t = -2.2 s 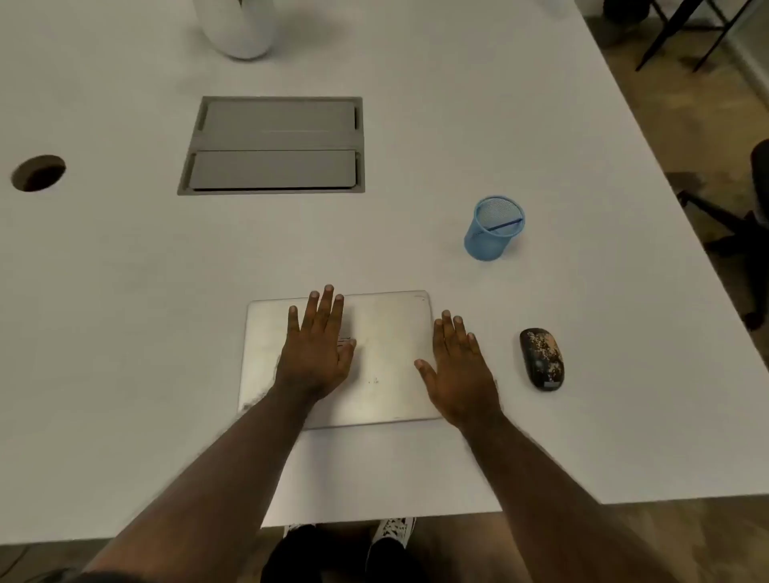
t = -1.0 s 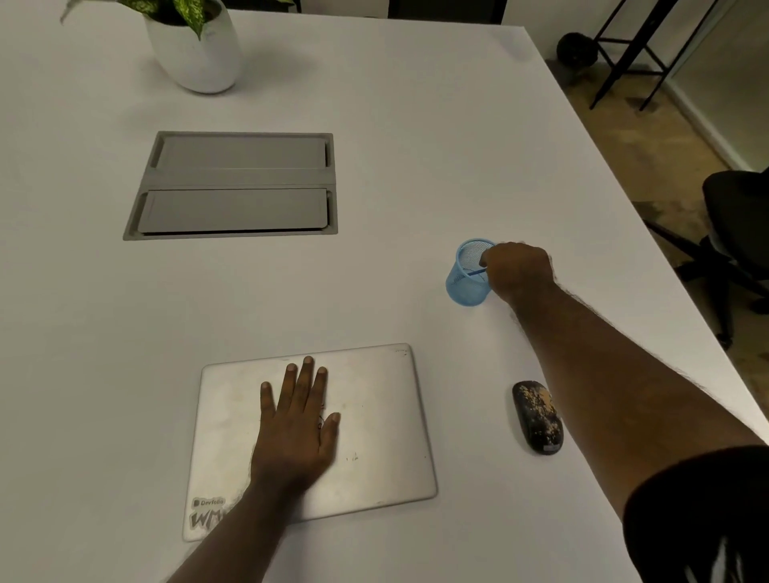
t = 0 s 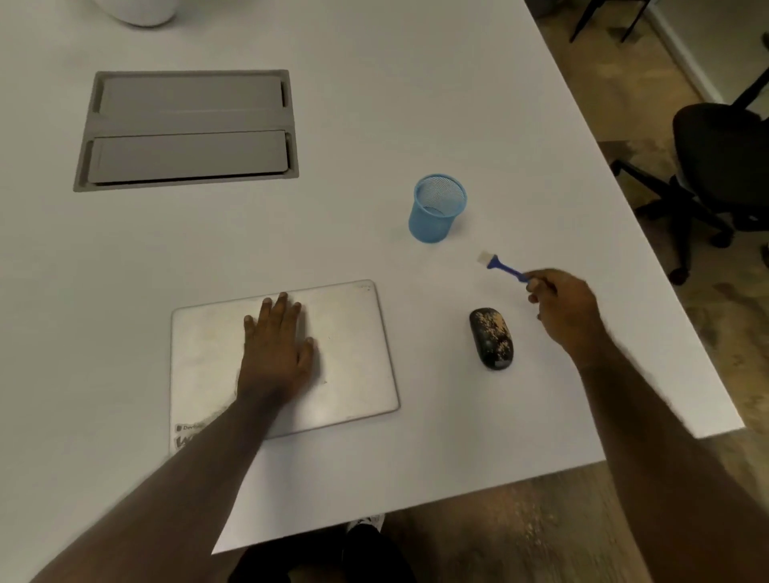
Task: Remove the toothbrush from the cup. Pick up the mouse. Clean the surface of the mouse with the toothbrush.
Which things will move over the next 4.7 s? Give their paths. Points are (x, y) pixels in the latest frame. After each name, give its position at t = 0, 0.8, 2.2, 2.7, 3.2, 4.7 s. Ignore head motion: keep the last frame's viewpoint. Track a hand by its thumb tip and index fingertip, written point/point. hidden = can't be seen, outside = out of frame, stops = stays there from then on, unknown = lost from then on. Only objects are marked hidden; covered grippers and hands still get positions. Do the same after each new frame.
small blue brush with white bristles: (509, 270) (526, 316) outside outside outside outside
black computer mouse: (490, 338) (494, 336) (571, 479) outside outside outside
left hand: (306, 341)/(296, 306) (479, 337)/(489, 343) (563, 462)/(597, 492) outside outside outside
right hand: (535, 283)/(523, 282) (528, 335)/(516, 331) outside outside outside outside

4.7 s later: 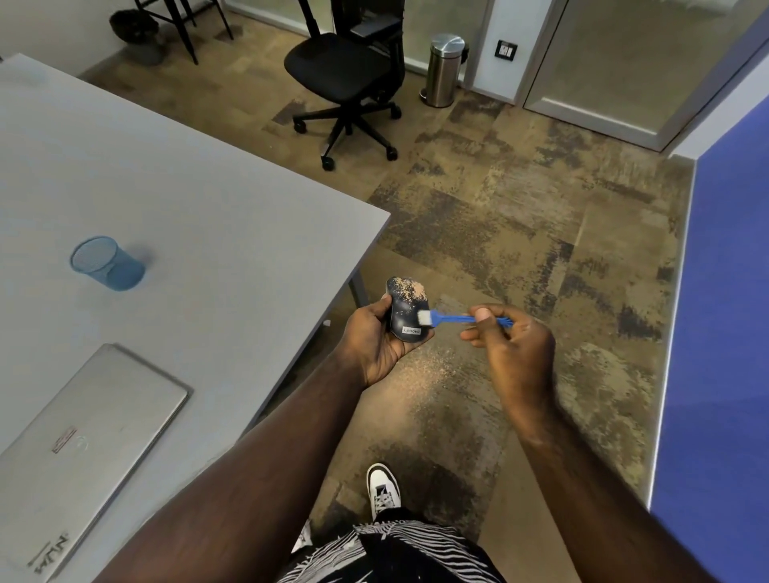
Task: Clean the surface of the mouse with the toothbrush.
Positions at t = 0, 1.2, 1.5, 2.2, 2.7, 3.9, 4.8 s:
small blue brush with white bristles: (461, 320) (482, 300) (483, 304) (483, 298) (475, 306) (483, 287) (481, 310)
black computer mouse: (408, 309) (417, 315) (416, 317) (417, 317) (419, 319) (425, 323) (420, 327)
left hand: (390, 299)/(417, 302) (398, 304)/(425, 311) (397, 305)/(428, 313) (399, 305)/(428, 312) (400, 307)/(429, 314) (408, 311)/(436, 318) (403, 316)/(432, 322)
right hand: (478, 308)/(470, 308) (496, 291)/(493, 293) (500, 294)/(496, 296) (502, 286)/(493, 286) (491, 292)/(485, 296) (498, 274)/(496, 274) (494, 298)/(484, 293)

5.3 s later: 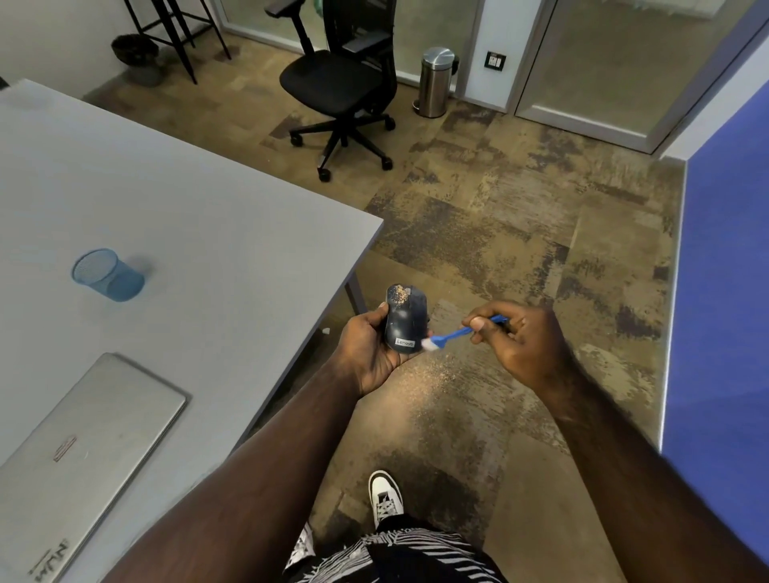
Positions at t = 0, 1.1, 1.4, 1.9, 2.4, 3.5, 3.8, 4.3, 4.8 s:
small blue brush with white bristles: (460, 332) (461, 292) (464, 282) (461, 284) (455, 305) (445, 292) (434, 326) (463, 290) (465, 293)
black computer mouse: (406, 317) (416, 326) (419, 328) (422, 331) (415, 330) (420, 337) (413, 326) stops
left hand: (387, 307)/(416, 311) (400, 318)/(424, 313) (403, 321)/(426, 316) (408, 324)/(430, 321) (399, 322)/(423, 323) (405, 325)/(427, 324) (395, 319)/(422, 319) (391, 318)/(422, 322) (392, 323)/(423, 326)
right hand: (474, 318)/(465, 318) (476, 280)/(470, 277) (479, 268)/(474, 266) (473, 271)/(472, 269) (468, 285)/(462, 285) (453, 278)/(448, 279) (446, 303)/(443, 306) (478, 280)/(470, 277) (477, 280)/(474, 281)

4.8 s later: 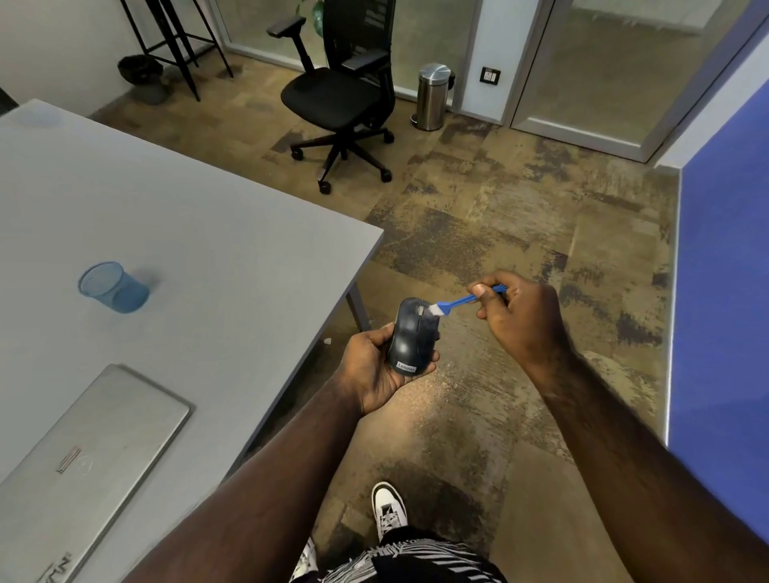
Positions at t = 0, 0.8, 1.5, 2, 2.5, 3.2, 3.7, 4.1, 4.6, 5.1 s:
small blue brush with white bristles: (465, 299) (439, 337) (446, 326) (443, 315) (451, 303) (453, 293) (461, 295) (451, 312) (443, 319) (428, 346)
black computer mouse: (413, 337) (407, 330) (400, 325) (407, 329) (415, 331) (419, 337) (418, 335) (415, 334) (410, 328) (410, 326)
left hand: (395, 330)/(425, 333) (388, 326)/(423, 324) (384, 321)/(419, 317) (386, 324)/(423, 324) (397, 327)/(421, 327) (400, 331)/(420, 328) (399, 331)/(422, 325) (396, 328)/(419, 325) (390, 323)/(413, 325) (391, 319)/(411, 321)
right hand: (477, 287)/(474, 288) (452, 315)/(446, 316) (464, 312)/(458, 311) (460, 298)/(451, 299) (462, 287)/(457, 286) (464, 280)/(459, 283) (474, 283)/(467, 283) (463, 292)/(458, 292) (457, 306)/(452, 307) (443, 334)/(435, 328)

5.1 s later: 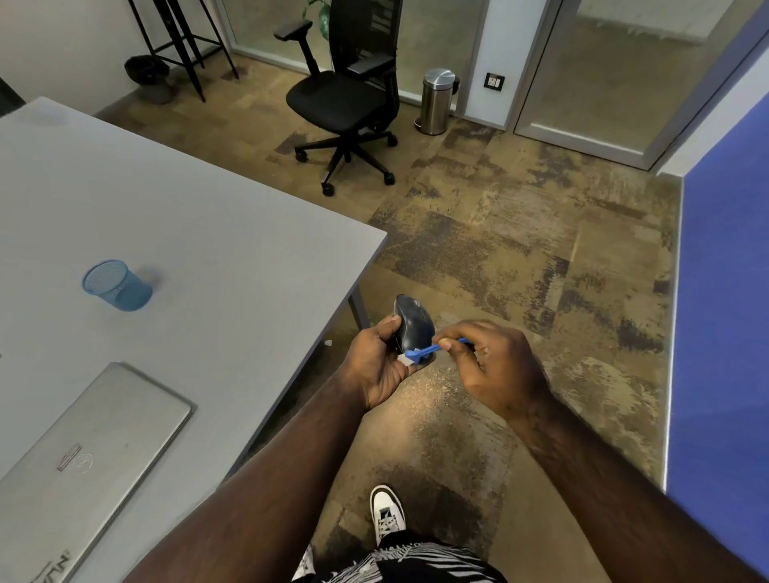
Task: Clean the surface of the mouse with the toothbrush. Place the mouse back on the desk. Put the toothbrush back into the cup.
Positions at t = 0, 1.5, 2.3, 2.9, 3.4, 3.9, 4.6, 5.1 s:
small blue brush with white bristles: (433, 349) (405, 290) (227, 298) (188, 303) (198, 308) (204, 311) (148, 276) (98, 281)
black computer mouse: (413, 328) (371, 337) (209, 339) (182, 339) (197, 335) (205, 339) stops
left hand: (395, 321)/(415, 324) (352, 330)/(375, 322) (199, 339)/(211, 335) (172, 342)/(176, 340) (193, 340)/(196, 343) (200, 342)/(204, 348) (111, 397)/(90, 386) (94, 415)/(77, 414)
right hand: (448, 338)/(439, 331) (416, 279)/(410, 278) (240, 299)/(242, 307) (202, 308)/(197, 320) (213, 310)/(206, 320) (217, 314)/(213, 324) (157, 270)/(159, 272) (100, 264)/(117, 268)

